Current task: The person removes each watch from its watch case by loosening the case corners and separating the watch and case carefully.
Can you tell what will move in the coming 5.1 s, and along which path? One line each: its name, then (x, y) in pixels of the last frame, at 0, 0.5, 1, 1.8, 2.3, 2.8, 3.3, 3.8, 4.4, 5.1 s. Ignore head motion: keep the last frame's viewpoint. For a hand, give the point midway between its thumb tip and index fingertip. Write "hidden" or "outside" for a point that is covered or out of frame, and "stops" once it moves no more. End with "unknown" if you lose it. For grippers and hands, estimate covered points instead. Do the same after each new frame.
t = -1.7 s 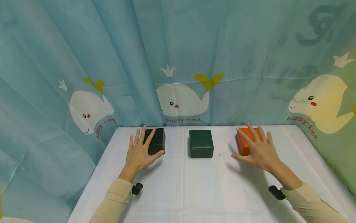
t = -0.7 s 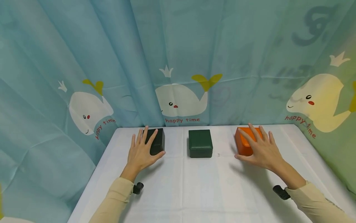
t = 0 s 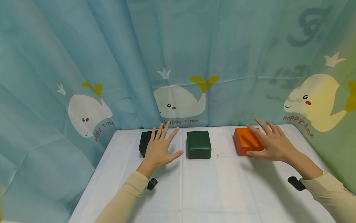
left hand: (180, 140) (204, 141) (237, 145) (242, 144) (243, 143) (241, 143) stops
right hand: (248, 140) (251, 139) (254, 137) (255, 138) stops

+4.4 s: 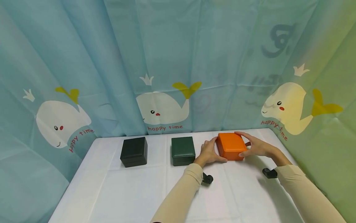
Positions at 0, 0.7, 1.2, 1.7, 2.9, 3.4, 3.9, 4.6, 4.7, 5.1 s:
right hand: (238, 144) (238, 144) (239, 144) (239, 142) (238, 137) (238, 135) (238, 133) (237, 131) stops

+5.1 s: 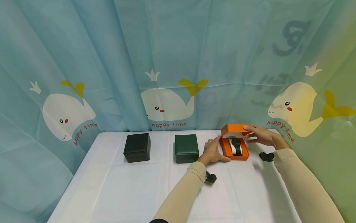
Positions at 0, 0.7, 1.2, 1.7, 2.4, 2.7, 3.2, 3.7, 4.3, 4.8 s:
right hand: (243, 128) (242, 126) (242, 125) (243, 126) (248, 125) (249, 129) (248, 135) (246, 144) (242, 146) (243, 146)

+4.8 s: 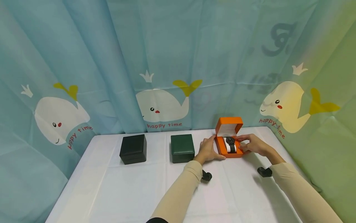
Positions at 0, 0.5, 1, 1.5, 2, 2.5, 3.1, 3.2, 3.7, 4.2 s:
left hand: (221, 146) (222, 146) (224, 143) (223, 144) (227, 144) stops

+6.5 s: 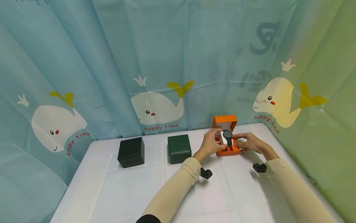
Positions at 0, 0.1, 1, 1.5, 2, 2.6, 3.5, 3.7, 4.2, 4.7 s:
black wristwatch: (228, 136) (228, 136) (230, 135) (231, 137) (230, 139) (230, 140) (229, 142) stops
white watch cushion: (226, 138) (226, 138) (228, 137) (228, 139) (228, 141) (228, 142) (227, 144) stops
left hand: (225, 138) (225, 138) (227, 137) (228, 138) (228, 141) (227, 143) (227, 145) stops

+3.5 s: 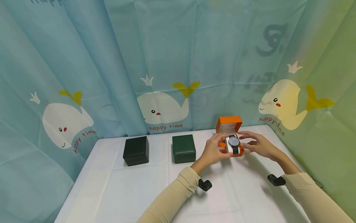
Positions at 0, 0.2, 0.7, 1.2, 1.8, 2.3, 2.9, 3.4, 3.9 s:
black wristwatch: (234, 143) (234, 143) (235, 143) (236, 144) (236, 146) (236, 146) (239, 146) (241, 146) (242, 146)
right hand: (240, 140) (240, 138) (239, 137) (235, 141) (233, 145) (234, 145) (237, 144) (239, 144) (240, 143)

